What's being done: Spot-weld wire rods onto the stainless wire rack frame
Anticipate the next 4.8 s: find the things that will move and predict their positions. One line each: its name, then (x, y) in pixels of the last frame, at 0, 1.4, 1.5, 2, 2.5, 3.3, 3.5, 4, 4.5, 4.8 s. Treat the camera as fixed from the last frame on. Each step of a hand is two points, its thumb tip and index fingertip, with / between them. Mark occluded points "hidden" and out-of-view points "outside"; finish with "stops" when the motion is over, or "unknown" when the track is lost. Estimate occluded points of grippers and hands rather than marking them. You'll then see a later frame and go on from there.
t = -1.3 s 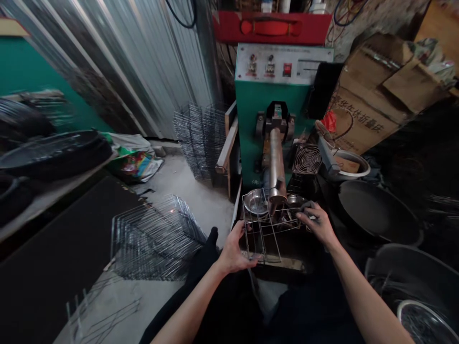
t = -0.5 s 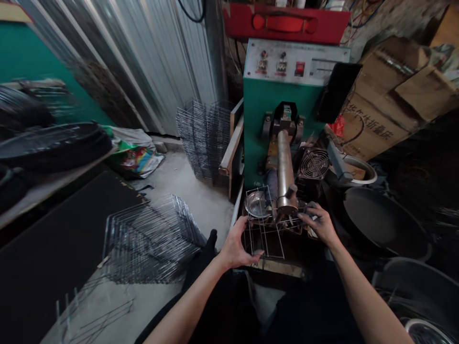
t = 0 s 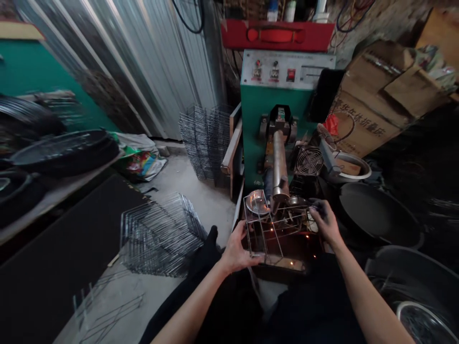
wire rack frame with arched handles: (270, 229) outside outside (285, 318) (290, 315) (293, 311) (295, 310) (295, 309) (287, 334) outside
left hand: (261, 257)/(253, 224) (269, 241)/(268, 243) (268, 240)/(265, 243) (259, 227)/(259, 230) (259, 220)/(257, 225) (258, 217)/(257, 222) (258, 217)/(255, 222) (257, 217)/(254, 222) (256, 238)/(255, 232) outside/(241, 310)
right hand: (310, 212)/(312, 209) (303, 246)/(299, 243) (300, 245)/(297, 242) (291, 230)/(288, 227) (290, 222)/(287, 219) (289, 220)/(288, 221) (290, 220)/(289, 222) (290, 219)/(290, 223) (304, 247)/(306, 252) (351, 283)/(345, 278)

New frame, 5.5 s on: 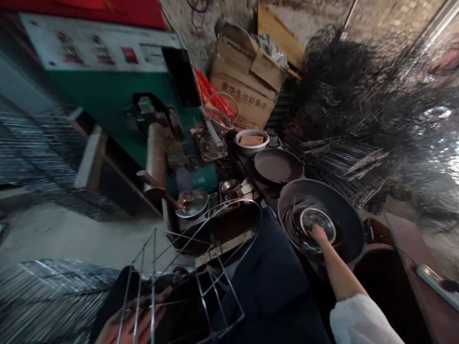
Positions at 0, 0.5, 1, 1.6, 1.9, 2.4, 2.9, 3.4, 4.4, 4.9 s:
wire rack frame with arched handles: (198, 275) (176, 259) (169, 255) (156, 252) (154, 250) (149, 253) (146, 250) (142, 245) (153, 240) (153, 248)
small wire piece: hidden hidden (202, 220) (182, 216) (181, 216) (181, 213) (179, 211) (186, 207) hidden hidden
right hand: (309, 227)/(313, 226) (316, 224)/(321, 221) (207, 221)/(204, 220) (194, 220)/(179, 221) (192, 220)/(177, 220) (193, 217)/(177, 219) (188, 215)/(175, 217) (190, 206)/(186, 205) (240, 198)/(241, 196) unknown

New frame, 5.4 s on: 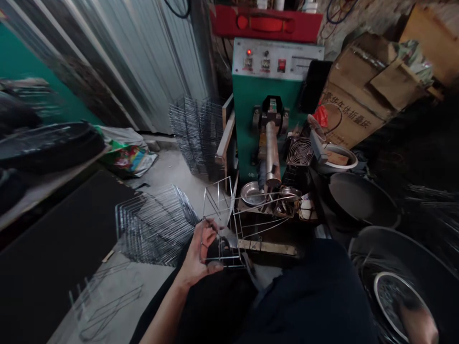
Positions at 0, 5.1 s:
left hand: (219, 265)/(210, 220) (229, 289)/(223, 247)

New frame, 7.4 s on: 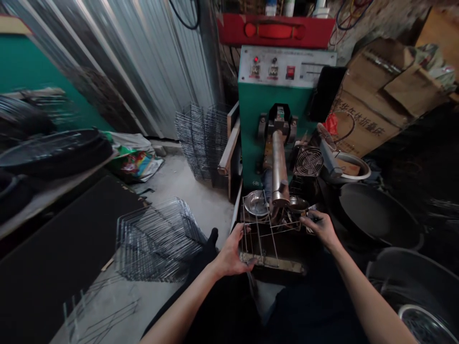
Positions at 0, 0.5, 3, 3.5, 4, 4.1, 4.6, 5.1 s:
wire rack frame: (260, 231) (260, 227) (253, 249) (253, 250) (257, 246) (258, 245) (261, 239) (261, 235)
U-shaped wire rod: (287, 225) (287, 220) (289, 246) (288, 248) (287, 244) (286, 242) (287, 236) (288, 232)
U-shaped wire rod: hidden hidden (428, 220) (304, 222) (290, 228) (288, 228) (288, 223) (288, 219)
left hand: (254, 261)/(247, 225) (257, 254)/(249, 219) (240, 273)/(235, 235) (242, 284)/(234, 240) (249, 280)/(244, 238) (249, 278)/(244, 237) (252, 269)/(245, 230) (254, 262)/(248, 226)
right hand: (300, 217)/(313, 225) (301, 214)/(311, 221) (424, 239)/(414, 236) (330, 224)/(333, 234) (305, 225)/(320, 234) (303, 224)/(318, 233) (302, 219)/(318, 228) (302, 216)/(316, 223)

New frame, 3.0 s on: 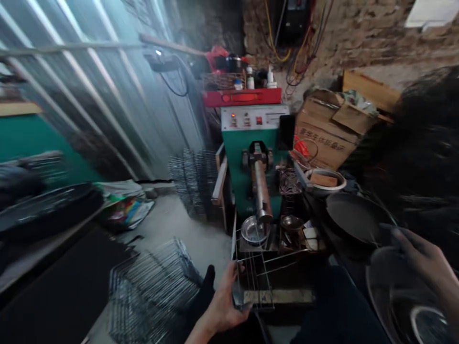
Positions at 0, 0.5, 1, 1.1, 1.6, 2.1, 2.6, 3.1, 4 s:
wire rack frame: (252, 274) (253, 275) (256, 270) (257, 268) (259, 262) (258, 258) (260, 256) (255, 301) (260, 265)
U-shaped wire rod: (285, 263) (285, 265) (284, 261) (283, 260) (282, 253) (282, 249) (285, 246) (295, 286) (285, 253)
U-shaped wire rod: (384, 212) (294, 236) (284, 245) (282, 245) (282, 240) (281, 237) (285, 234) (294, 278) (282, 242)
left hand: (244, 305)/(233, 262) (246, 317)/(233, 267) (253, 309)/(242, 264) (253, 308)/(242, 263) (255, 297)/(242, 256) (256, 289)/(245, 251) (255, 289)/(248, 253) outside/(239, 273) (257, 313)/(244, 263)
right hand: (385, 229)/(382, 229) (313, 232)/(321, 242) (294, 238)/(310, 244) (293, 238)/(309, 244) (293, 234)/(309, 239) (292, 230)/(307, 236) (301, 231)/(311, 240) (313, 281)/(306, 272) (293, 234)/(303, 239)

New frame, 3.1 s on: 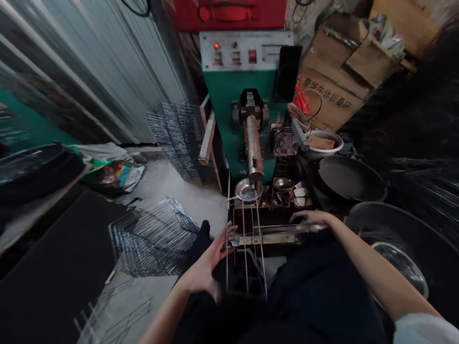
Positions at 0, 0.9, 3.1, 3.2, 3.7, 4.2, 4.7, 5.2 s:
wire rack frame: (245, 244) (251, 218) (251, 203) (251, 202) (250, 199) (273, 297) (279, 318) (296, 330)
U-shaped wire rod: (281, 232) (274, 208) (269, 196) (268, 195) (269, 196) (269, 192) (273, 211) (274, 216)
U-shaped wire rod: (281, 226) (272, 199) (267, 190) (266, 189) (267, 189) (269, 186) (274, 205) (273, 213)
left hand: (221, 293)/(230, 224) (247, 252)/(235, 216) (249, 228)/(234, 200) (249, 227)/(234, 198) (249, 224)/(236, 194) (260, 291)/(244, 248) (232, 318)/(234, 309) (217, 297)/(220, 292)
right hand: (297, 229)/(291, 223) (284, 191)/(292, 196) (271, 188)/(279, 191) (270, 187)/(278, 190) (277, 185)/(279, 185) (310, 213)/(305, 206) (295, 221)/(287, 212) (284, 215)/(283, 218)

